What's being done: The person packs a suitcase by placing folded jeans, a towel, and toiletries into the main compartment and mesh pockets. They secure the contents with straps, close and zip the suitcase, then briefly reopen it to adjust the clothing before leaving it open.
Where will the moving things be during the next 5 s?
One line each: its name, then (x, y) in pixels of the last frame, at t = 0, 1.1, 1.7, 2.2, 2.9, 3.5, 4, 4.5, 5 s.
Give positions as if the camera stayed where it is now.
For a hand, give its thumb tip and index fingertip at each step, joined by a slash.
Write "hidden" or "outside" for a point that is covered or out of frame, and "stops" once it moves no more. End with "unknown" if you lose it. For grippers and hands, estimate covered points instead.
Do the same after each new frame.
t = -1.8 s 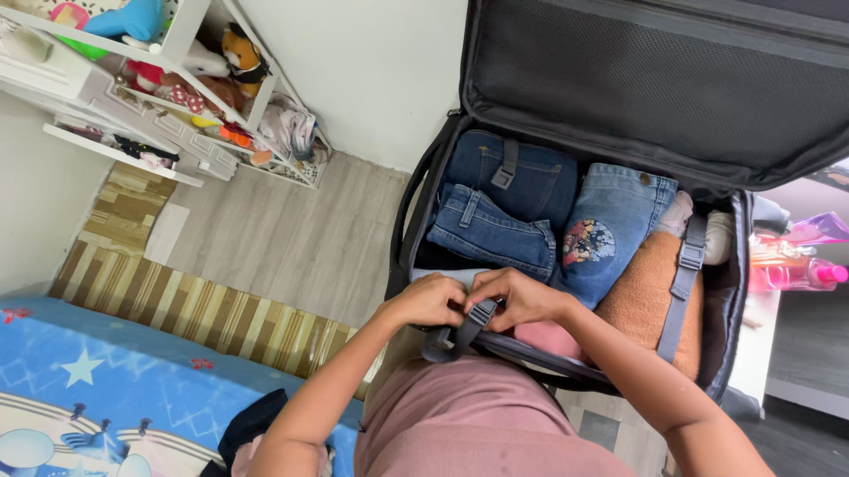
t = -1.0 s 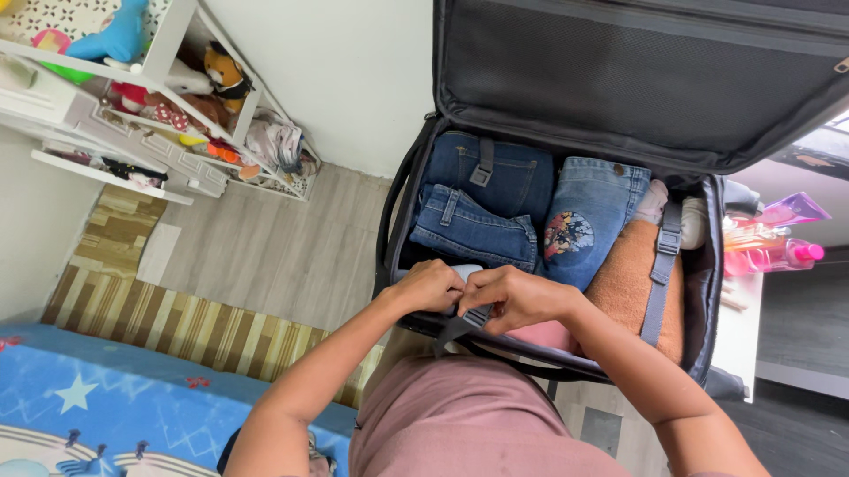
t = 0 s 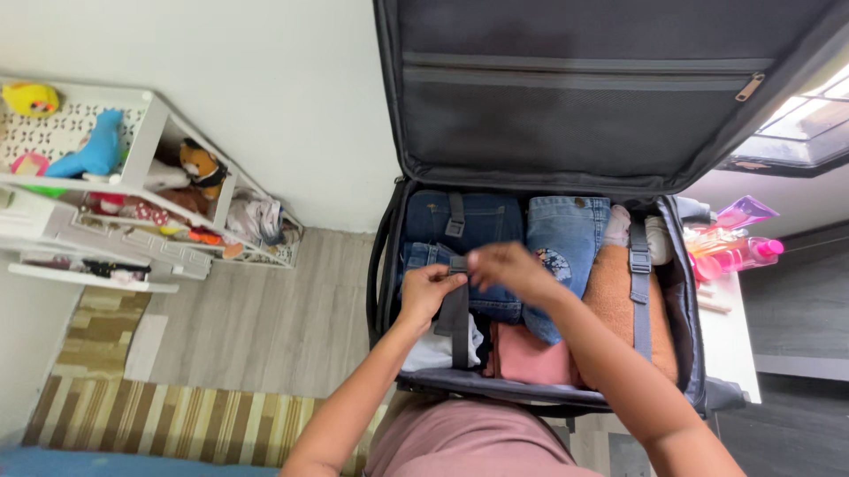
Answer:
grey luggage strap with buckle: (458, 298) (424, 364) (471, 317) (461, 292) (452, 281) (455, 281) (458, 307) (489, 250) (489, 250)
left hand: (464, 278)/(460, 275) (461, 362)/(478, 346) (425, 327)/(450, 270) (451, 245)/(439, 247) (451, 227)/(444, 232) (456, 236)/(446, 241) (466, 268)/(447, 223) (484, 304)/(463, 251) (605, 303)/(616, 266)
right hand: (473, 261)/(468, 264) (426, 384)/(417, 392) (469, 293)/(463, 302) (460, 273)/(454, 281) (449, 266)/(439, 275) (450, 261)/(442, 274) (470, 274)/(481, 271) (513, 264)/(529, 227) (666, 252)/(656, 244)

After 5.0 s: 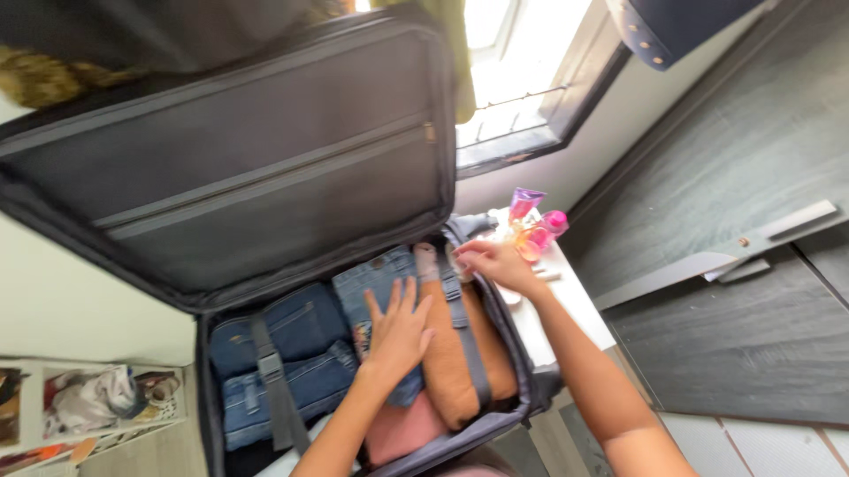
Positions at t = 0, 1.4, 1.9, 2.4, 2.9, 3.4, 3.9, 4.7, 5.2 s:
large pink spray bottle: (543, 235) (465, 204) (358, 131) (382, 169) (384, 190) (393, 186) (390, 196) (404, 188) (391, 192)
left hand: (432, 334)/(428, 296) (365, 166)/(359, 140) (367, 197)/(354, 181) (353, 180)/(353, 176) (359, 179)/(347, 159) (384, 227)/(378, 200) (397, 169)/(356, 165) (410, 179)/(396, 193) (404, 182)/(392, 157)
right hand: (468, 260)/(461, 254) (466, 203)/(477, 153) (356, 128)/(362, 66) (367, 170)/(370, 147) (458, 151)/(463, 140) (414, 214)/(433, 172) (427, 209)/(434, 178) (413, 217)/(425, 186) (517, 196)/(521, 175)

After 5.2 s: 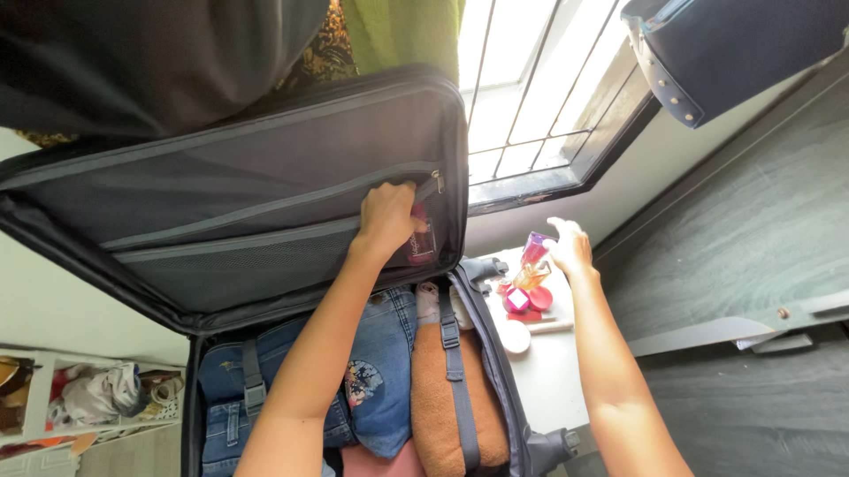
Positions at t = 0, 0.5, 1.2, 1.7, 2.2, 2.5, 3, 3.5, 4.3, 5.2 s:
purple cosmetic tube: (535, 250) (542, 199) (369, 241) (363, 230) stops
clear yellowish perfume bottle: (528, 278) (528, 278) hidden hidden hidden hidden hidden hidden (526, 203) (348, 251)
left hand: (424, 227)/(414, 200) (352, 242)/(342, 222) (341, 226)/(344, 221) (359, 225)/(349, 196) (376, 231)/(384, 207) (383, 223)/(393, 198) (343, 212)/(341, 194) (448, 278)/(456, 261) (311, 241)/(305, 223) (333, 247)/(328, 217)
right hand: (544, 242)/(549, 220) (578, 186)/(576, 176) (370, 205)/(364, 202) (457, 197)/(450, 188) (496, 233)/(492, 228) (463, 221)/(461, 214) (390, 197)/(367, 177) (547, 216)/(542, 207) (551, 207)/(566, 178) (342, 236)/(325, 227)

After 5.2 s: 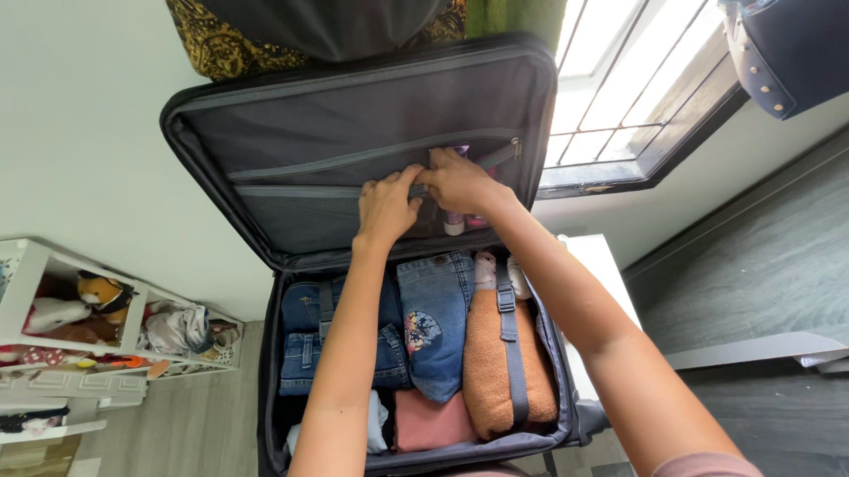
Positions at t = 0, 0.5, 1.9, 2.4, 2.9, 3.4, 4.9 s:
round peach powder compact: (568, 318) (568, 318) (571, 310) (356, 171) (374, 209) (386, 228) (386, 228)
round pink blush compact: (598, 284) (598, 284) hidden hidden hidden hidden (619, 261)
left hand: (416, 200)/(415, 171) (417, 198)/(401, 163) (380, 217)/(386, 193) (358, 200)/(361, 194) (347, 199)/(355, 194) (342, 202)/(348, 197) (395, 219)/(399, 200)
right hand: (428, 189)/(413, 180) (587, 195)/(584, 187) (559, 320)/(581, 285) (372, 175)/(354, 143) (372, 197)/(363, 195) (389, 203)/(389, 203) (609, 258)/(621, 235)

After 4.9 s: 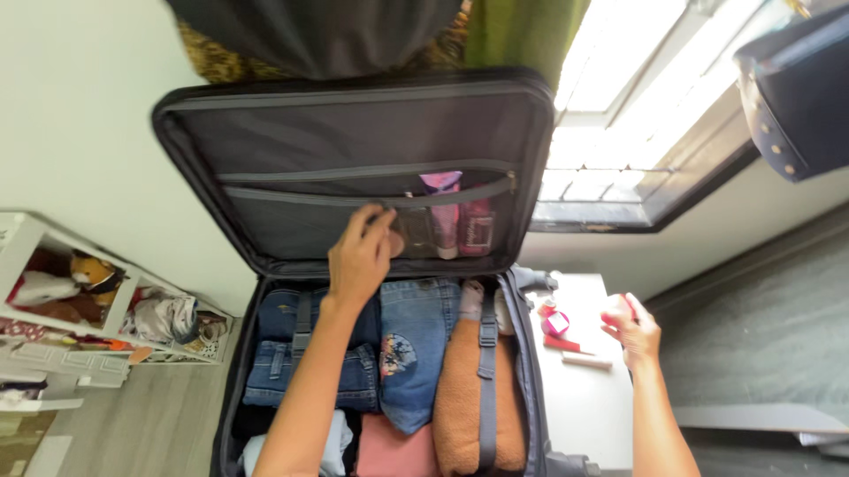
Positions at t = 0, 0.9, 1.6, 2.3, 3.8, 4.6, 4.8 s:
round pink blush compact: (617, 313) (383, 201) (379, 213) (372, 210) stops
small dark bottle with white cap: hidden hidden hidden (569, 284) (328, 195) (346, 224) (346, 224)
left hand: (388, 232)/(394, 214) (362, 212)/(371, 202) (378, 214)/(376, 193) (509, 335)/(524, 329) (317, 200)/(322, 192) (310, 194)/(311, 186) (323, 202)/(331, 187)
right hand: (606, 308)/(624, 286) (387, 206)/(376, 192) (388, 195)/(389, 187) (567, 291)/(581, 279) (339, 198)/(325, 194) (344, 198)/(334, 200) (373, 191)/(357, 185)

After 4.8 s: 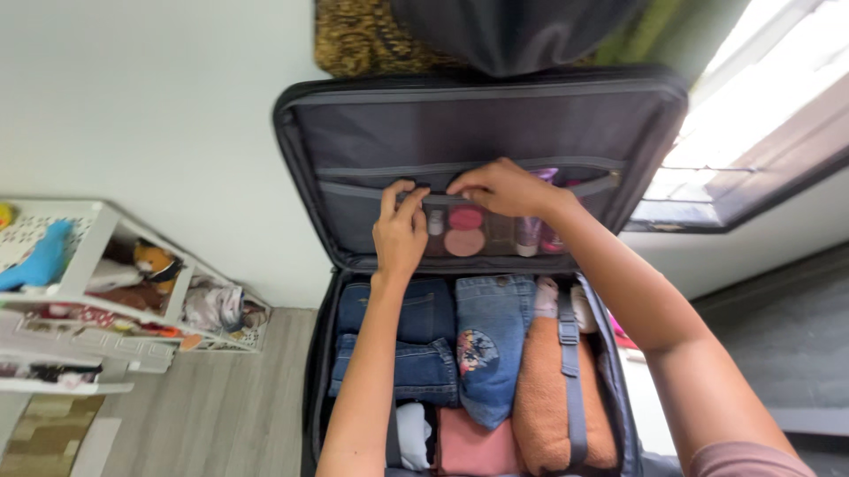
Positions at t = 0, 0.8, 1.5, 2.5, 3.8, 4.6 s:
small magenta bottle with white cap: hidden (615, 283) (489, 176) (399, 231) (412, 228) (412, 228)
bunch of lipsticks and a small pink jar: (622, 337) (622, 337) (622, 337) (622, 337) (622, 337) (681, 284)
left hand: (418, 208)/(427, 193) (600, 315)/(606, 301) (393, 206)/(395, 195) (390, 258)/(382, 235) (615, 346)/(622, 341) (601, 317)/(607, 298)
right hand: (468, 196)/(450, 190) (612, 281)/(608, 261) (505, 181)/(519, 148) (418, 199)/(394, 200) (624, 354)/(628, 337) (657, 282)/(686, 275)

